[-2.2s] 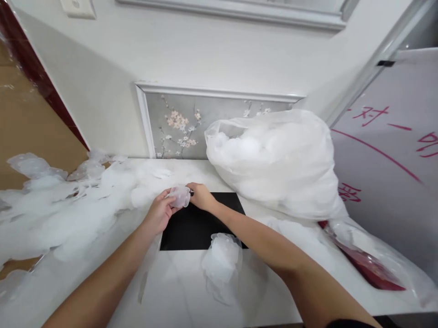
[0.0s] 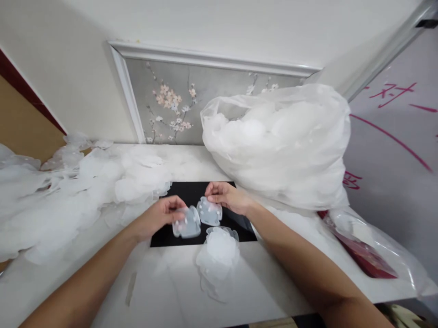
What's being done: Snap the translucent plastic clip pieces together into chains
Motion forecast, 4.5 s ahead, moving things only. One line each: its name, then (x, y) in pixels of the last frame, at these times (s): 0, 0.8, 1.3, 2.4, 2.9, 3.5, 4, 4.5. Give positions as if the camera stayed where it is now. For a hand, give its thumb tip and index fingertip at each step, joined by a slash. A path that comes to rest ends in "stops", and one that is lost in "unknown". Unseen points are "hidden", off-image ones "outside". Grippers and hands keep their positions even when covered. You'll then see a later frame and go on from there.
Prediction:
translucent plastic clip piece: (187, 222) (198, 254) hidden hidden hidden hidden hidden hidden
translucent plastic clip piece: (209, 211) (222, 244) hidden hidden hidden hidden hidden hidden
translucent plastic clip piece: hidden (160, 188) (171, 202) (173, 200) (174, 200) (176, 199) (188, 212) hidden
stack of translucent clip pieces: (219, 255) (219, 255) (219, 255) (219, 255) (219, 255) (219, 255) (219, 255) (210, 257)
left hand: (188, 215)/(185, 213) (162, 190)/(163, 196) (169, 189)/(165, 195) (167, 185)/(171, 189) (171, 202)/(172, 188) (177, 202)/(174, 182) (188, 212)/(186, 184) (180, 197)/(180, 191)
right hand: (206, 200)/(208, 196) (189, 175)/(187, 178) (199, 190)/(203, 189) (203, 190)/(203, 196) (202, 188)/(208, 187) (202, 190)/(204, 182) (194, 203)/(193, 189) (211, 270)/(197, 232)

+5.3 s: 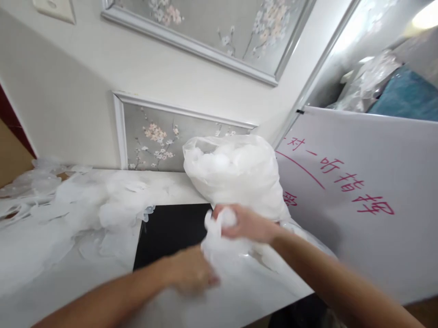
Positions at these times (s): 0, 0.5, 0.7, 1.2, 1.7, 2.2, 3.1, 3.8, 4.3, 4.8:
translucent plastic clip piece: hidden hidden hidden hidden hidden hidden (166, 229) (169, 235) (169, 235) (175, 244)
translucent plastic clip piece: hidden hidden hidden hidden hidden hidden (190, 225) (192, 231) (192, 233) (198, 244)
right hand: (217, 232)/(212, 221) (210, 152)/(216, 145) (213, 148)/(218, 142) (145, 211)/(136, 204) (193, 219)/(182, 217) (190, 218)/(193, 216) (197, 219)/(194, 213) (199, 229)/(192, 218) (199, 232)/(191, 218) (206, 215)/(201, 231)

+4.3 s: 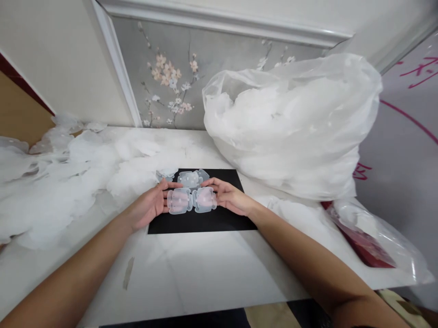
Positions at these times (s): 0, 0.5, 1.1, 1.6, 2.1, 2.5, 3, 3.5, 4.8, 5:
translucent plastic clip piece: (179, 200) (183, 213) (181, 229) (181, 229) (181, 229) (181, 229) (181, 229) (181, 229) (181, 229) hidden
translucent plastic clip piece: (205, 200) (211, 215) (206, 230) (206, 230) (206, 230) (206, 230) (206, 230) (206, 230) (206, 230) hidden
translucent plastic clip piece: hidden hidden (186, 179) (179, 184) (175, 193) (178, 194) (177, 194) (178, 194) (186, 228) (186, 228)
translucent plastic clip piece: hidden hidden (198, 180) (207, 188) (204, 188) (205, 189) (206, 190) (208, 191) (211, 200) (211, 235)
left hand: (167, 176)/(182, 186) (169, 186)/(190, 210) (184, 196)/(190, 191) (181, 193)/(183, 193) (172, 179)/(169, 188) (170, 178)/(179, 182) (169, 180)/(179, 182) (169, 180)/(179, 182) (174, 196)/(184, 204) (166, 179)/(170, 181)
right hand: (213, 201)/(204, 186) (223, 188)/(215, 203) (195, 194)/(197, 190) (209, 176)/(214, 182) (214, 169)/(207, 178) (213, 172)/(207, 179) (210, 183)/(210, 181) (234, 167)/(227, 161) (208, 191)/(208, 189) (202, 210)/(203, 209)

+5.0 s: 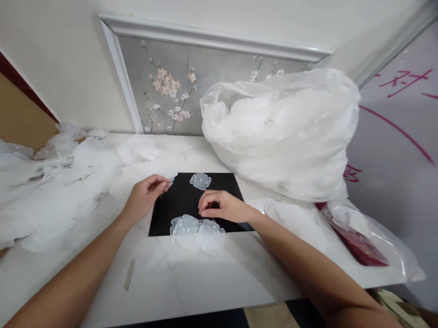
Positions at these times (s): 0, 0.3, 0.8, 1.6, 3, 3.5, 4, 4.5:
translucent plastic clip piece: (201, 181) (200, 180) (201, 192) (202, 190) (206, 191) (213, 230) (212, 238) (212, 238)
translucent plastic clip piece: hidden (163, 184) (157, 183) (174, 193) (179, 193) (187, 232) (185, 241) (185, 241)
left hand: (167, 182)/(171, 184) (162, 188)/(165, 185) (159, 175)/(159, 178) (172, 181)/(176, 180) (169, 181)/(179, 181) (191, 233)/(194, 227) (155, 188)/(162, 187) (177, 206)/(184, 209)
right hand: (202, 211)/(203, 211) (205, 189)/(200, 188) (205, 182)/(208, 182) (213, 172)/(206, 179) (212, 177)/(207, 178) (204, 220)/(203, 213) (179, 186)/(171, 180) (204, 188)/(204, 193)

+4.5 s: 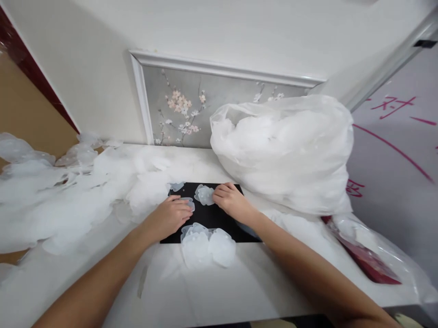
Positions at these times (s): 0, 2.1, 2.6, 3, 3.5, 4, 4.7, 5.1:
translucent plastic clip piece: (186, 205) (189, 201) (189, 204) (193, 206) (193, 206) (196, 208) (193, 210) (189, 208)
translucent plastic clip piece: (206, 196) (295, 200) (207, 205) (201, 212) (201, 212) (201, 212) (200, 213) hidden
translucent plastic clip piece: (201, 191) (210, 184) stops
left hand: (189, 213)/(196, 217) (191, 202)/(191, 189) (194, 200)/(197, 204) (196, 207)/(194, 205) (196, 207)/(195, 209) (200, 203)/(198, 209) (191, 191)/(194, 206) (177, 183)/(189, 193)
right hand: (214, 198)/(213, 202) (273, 184)/(265, 189) (212, 196)/(208, 192) (207, 203)/(202, 198) (205, 204)/(201, 199) (205, 203)/(201, 200) (205, 204)/(201, 200) (281, 205)/(266, 203)

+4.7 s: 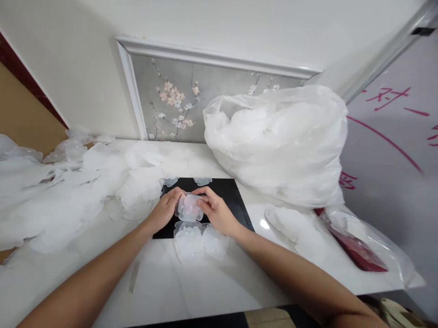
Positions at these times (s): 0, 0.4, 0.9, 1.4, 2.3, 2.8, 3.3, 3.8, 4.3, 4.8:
translucent plastic clip piece: (203, 179) (203, 179) (202, 179) (201, 191) (203, 193) stops
left hand: (182, 187)/(186, 201) (168, 179)/(181, 189) (182, 204)/(186, 188) (172, 182)/(181, 186) (170, 209)/(182, 182) (165, 212)/(182, 183) (166, 212)/(188, 191) (166, 212)/(189, 193) (176, 209)/(181, 209) (182, 201)/(179, 202)
right hand: (197, 199)/(193, 196) (272, 199)/(259, 197) (212, 186)/(210, 182) (203, 192)/(202, 186) (213, 189)/(207, 185) (214, 196)/(206, 183) (211, 195)/(205, 184) (210, 195)/(205, 184) (213, 201)/(204, 188) (211, 201)/(203, 189)

